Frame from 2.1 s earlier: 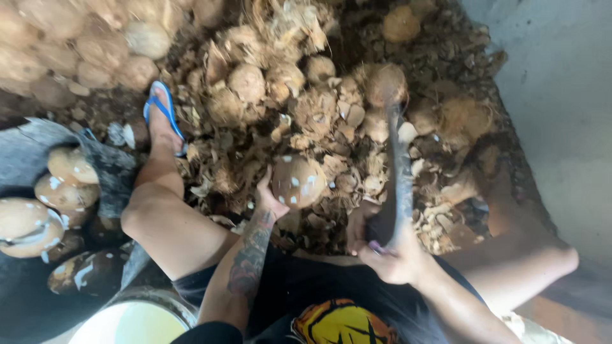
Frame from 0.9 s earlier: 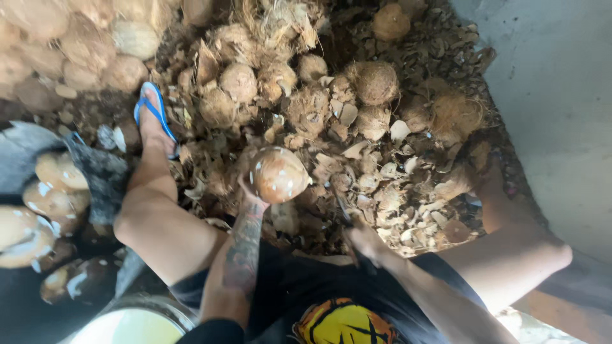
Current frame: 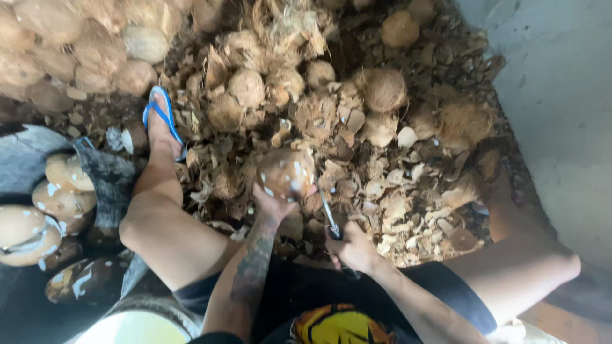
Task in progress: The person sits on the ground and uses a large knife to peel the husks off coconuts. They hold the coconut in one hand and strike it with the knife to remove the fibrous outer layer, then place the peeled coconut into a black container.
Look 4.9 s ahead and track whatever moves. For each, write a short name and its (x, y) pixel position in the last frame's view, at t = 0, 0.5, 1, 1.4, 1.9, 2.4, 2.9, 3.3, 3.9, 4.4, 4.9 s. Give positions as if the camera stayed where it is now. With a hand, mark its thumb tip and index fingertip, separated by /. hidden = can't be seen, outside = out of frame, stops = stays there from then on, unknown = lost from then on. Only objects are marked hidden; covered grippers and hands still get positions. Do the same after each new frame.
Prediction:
large curved knife: (329, 215) (331, 203) (349, 204) (333, 199) (357, 207) (335, 170) (340, 159) (340, 159) hidden hidden hidden
smooth brown coconut with white spots: (287, 175) (280, 175) (294, 184) (296, 187) (296, 184) (299, 189) (287, 173) (263, 150) (20, 232) (67, 243) (71, 237)
left hand: (251, 162)/(282, 157) (243, 155)/(265, 151) (269, 160)/(286, 161) (279, 162)/(292, 165) (267, 163)/(288, 164) (275, 169)/(293, 169) (258, 165)/(279, 159) (251, 122)/(261, 127) outside/(29, 208) outside/(52, 235) outside/(24, 246)
right hand: (323, 246)/(331, 259) (322, 236)/(330, 246) (346, 236)/(348, 231) (345, 243)/(344, 237) (355, 234)/(356, 246) (338, 203)/(346, 194) (318, 169)/(317, 160) (251, 135)/(273, 118) (9, 219)/(45, 185) (101, 237)/(100, 208) (65, 216)/(63, 180)

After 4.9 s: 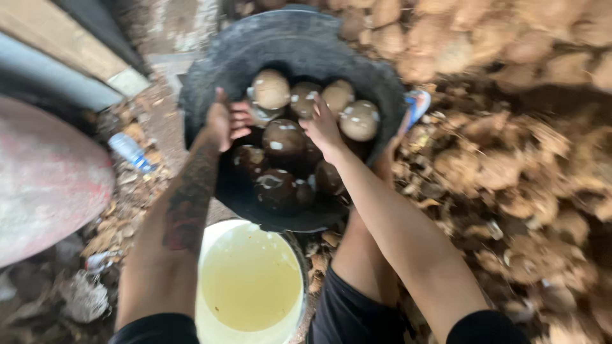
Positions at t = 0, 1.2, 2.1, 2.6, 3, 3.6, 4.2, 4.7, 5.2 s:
large curved knife: hidden (488, 327) outside outside outside outside outside outside outside
fibrous brown coconut: hidden (440, 157) (497, 252) (469, 300) (442, 276) (452, 273) (444, 260) (442, 299) (433, 327)
left hand: (219, 91)/(248, 106) (459, 181)/(430, 141) (489, 257)/(491, 254) (496, 292)/(487, 281) (458, 248)/(453, 252) (469, 254)/(465, 243) (452, 237)/(451, 237) (464, 272)/(465, 285) (456, 295)/(455, 307)
right hand: (296, 121)/(315, 95) outside (533, 325)/(525, 305) (496, 343)/(514, 329) outside outside outside outside (475, 318)/(469, 314)

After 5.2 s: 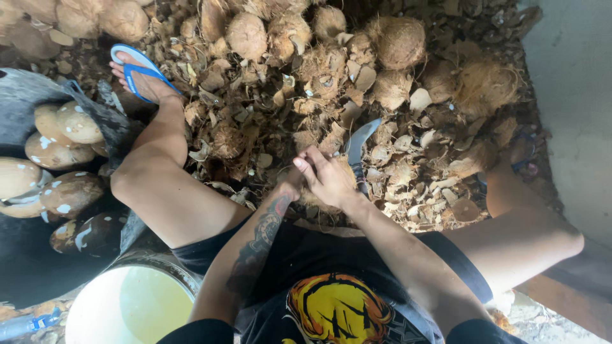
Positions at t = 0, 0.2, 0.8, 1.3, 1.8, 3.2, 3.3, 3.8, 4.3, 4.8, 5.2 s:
large curved knife: (357, 151) (357, 151) (357, 151) (357, 151) (357, 151) (357, 151) (357, 151) (357, 151) (357, 151) (357, 151) (353, 121)
fibrous brown coconut: (319, 185) (313, 187) (325, 172) (317, 158) (326, 156) (348, 112) (346, 112) (304, 125) (304, 125) (309, 126) (304, 126)
tuft of coconut husk fibre: hidden hidden hidden hidden hidden (470, 135) (415, 145) (441, 143) outside outside outside
left hand: (318, 149)/(331, 155) (320, 152)/(332, 157) (308, 154)/(327, 149) (312, 125)/(331, 129) (324, 120)/(337, 132) (323, 95)/(342, 94) (319, 97)/(339, 100) (278, 109)/(300, 105) (290, 109)/(300, 107) (296, 113)/(306, 108) (297, 106)/(306, 97)
right hand: (298, 162)/(301, 161) (330, 128)/(314, 156) (504, 81)/(468, 92) (295, 155)/(312, 151) (332, 122)/(332, 162) (375, 128)/(402, 116) (346, 145)/(353, 132) (498, 112)/(502, 116) outside outside (354, 164)/(362, 164)

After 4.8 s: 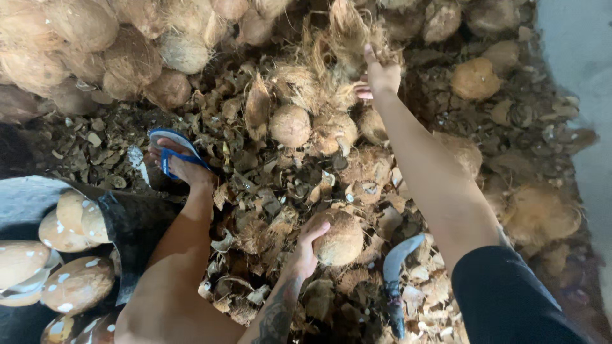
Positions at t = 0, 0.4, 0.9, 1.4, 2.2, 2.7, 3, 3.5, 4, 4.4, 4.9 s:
large curved knife: (393, 272) (389, 276) (387, 257) outside (371, 337) outside outside outside (409, 333) (367, 340) outside
fibrous brown coconut: (337, 238) (335, 253) (323, 268) (323, 256) (324, 256) (325, 258) (322, 251) (328, 262) (325, 266) (320, 256) (321, 259)
tuft of coconut husk fibre: (352, 36) (352, 75) (352, 75) hidden hidden hidden hidden hidden hidden hidden hidden
left hand: (325, 228)/(334, 212) (332, 236)/(339, 216) (295, 242)/(313, 225) (304, 242)/(322, 234) (307, 239)/(311, 230) (309, 245)/(314, 236) (308, 239)/(313, 229) (314, 244)/(312, 233) (300, 245)/(320, 237) (304, 239)/(316, 234) (300, 238)/(319, 235)
right hand: (363, 48)/(368, 65) (379, 279)/(387, 275) (376, 289)/(385, 275) outside outside outside outside outside outside outside outside

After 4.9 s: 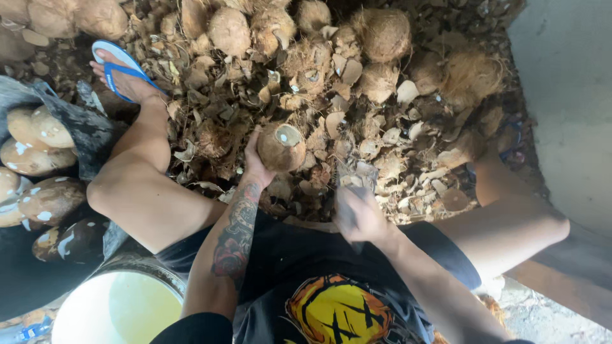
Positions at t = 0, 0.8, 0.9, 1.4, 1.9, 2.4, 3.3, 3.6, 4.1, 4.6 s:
large curved knife: (352, 191) (346, 172) (413, 169) (369, 162) (350, 165) (345, 176) (324, 190) (347, 174) (339, 157) (331, 180)
right hand: (332, 212)/(329, 193) (343, 208)/(345, 216) (346, 212)/(350, 218) (344, 208)/(347, 217) (345, 204)/(345, 214) (341, 211)/(346, 220) (323, 219)/(328, 222) (341, 211)/(344, 219) (344, 212)/(349, 219) (336, 214)/(343, 232)

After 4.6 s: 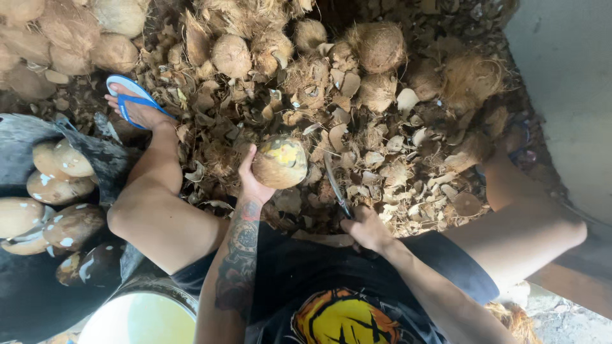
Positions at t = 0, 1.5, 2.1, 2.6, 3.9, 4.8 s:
large curved knife: (336, 188) (473, 208) (419, 236) (409, 174) (330, 206) (376, 170)
left hand: (255, 140)/(276, 137) (258, 143)/(270, 139) (266, 140)/(276, 143) (267, 143)/(279, 141) (272, 140)/(280, 148) (266, 137)/(278, 139)
right hand: (342, 221)/(350, 239) (343, 248)/(346, 253) (346, 225)/(348, 227) (355, 226)/(359, 228) (334, 219)/(342, 223) (351, 214)/(352, 216)

